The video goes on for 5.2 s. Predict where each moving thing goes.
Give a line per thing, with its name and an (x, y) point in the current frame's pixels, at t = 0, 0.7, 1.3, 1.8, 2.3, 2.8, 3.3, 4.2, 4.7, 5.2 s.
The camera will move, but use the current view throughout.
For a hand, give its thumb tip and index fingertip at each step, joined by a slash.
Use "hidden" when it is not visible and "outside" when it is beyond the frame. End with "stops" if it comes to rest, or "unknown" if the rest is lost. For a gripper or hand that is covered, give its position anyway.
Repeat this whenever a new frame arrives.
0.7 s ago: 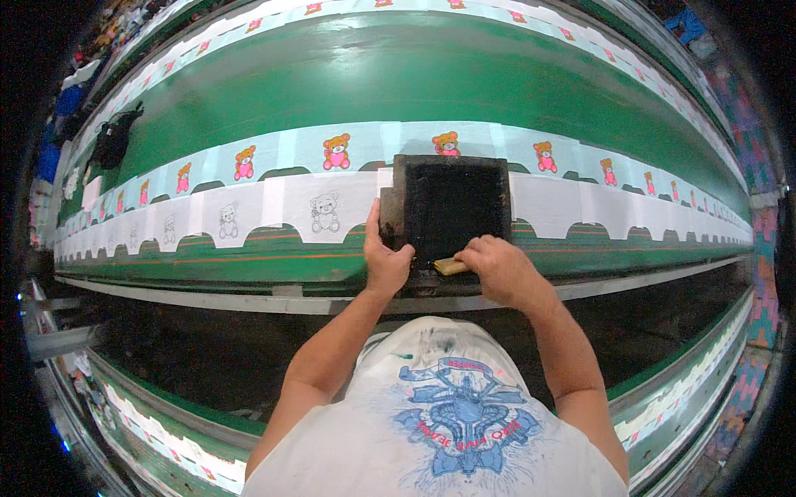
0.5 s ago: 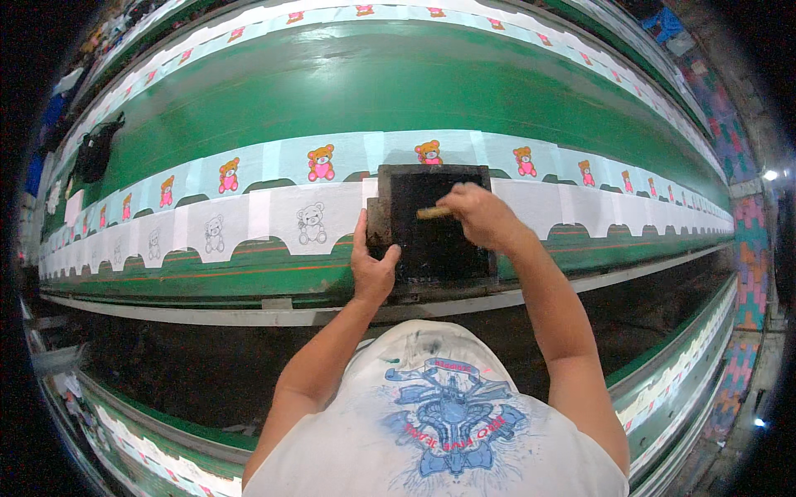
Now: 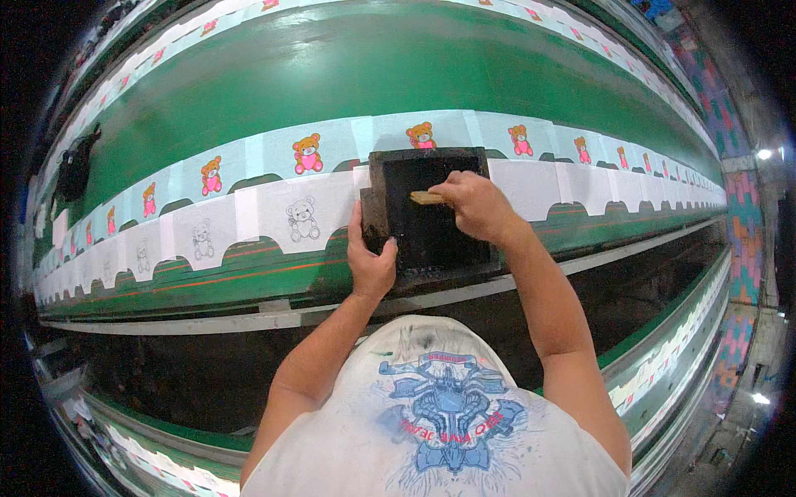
black wooden screen printing frame: (432, 214) (431, 208) (510, 199) (518, 203) (522, 206) (524, 205) (539, 198) (581, 198) stops
small yellow wooden squeegee: (430, 198) (433, 263) (515, 252) (529, 251) (525, 172) (532, 236) (548, 249) (596, 235) (588, 177) (593, 241)
left hand: (389, 241)/(356, 200) (388, 242)/(352, 197) (470, 230)/(443, 186) (485, 228)/(458, 184) (488, 227)/(458, 186) (490, 231)/(462, 190) (510, 231)/(483, 186) (560, 221)/(540, 183) stops
right hand: (454, 203)/(433, 192) (454, 279)/(440, 258) (530, 267)/(527, 251) (543, 263)/(533, 248) (540, 178)/(527, 166) (551, 247)/(536, 230) (561, 262)/(558, 245) (607, 241)/(601, 231) (598, 186)/(589, 174) (602, 255)/(596, 239)

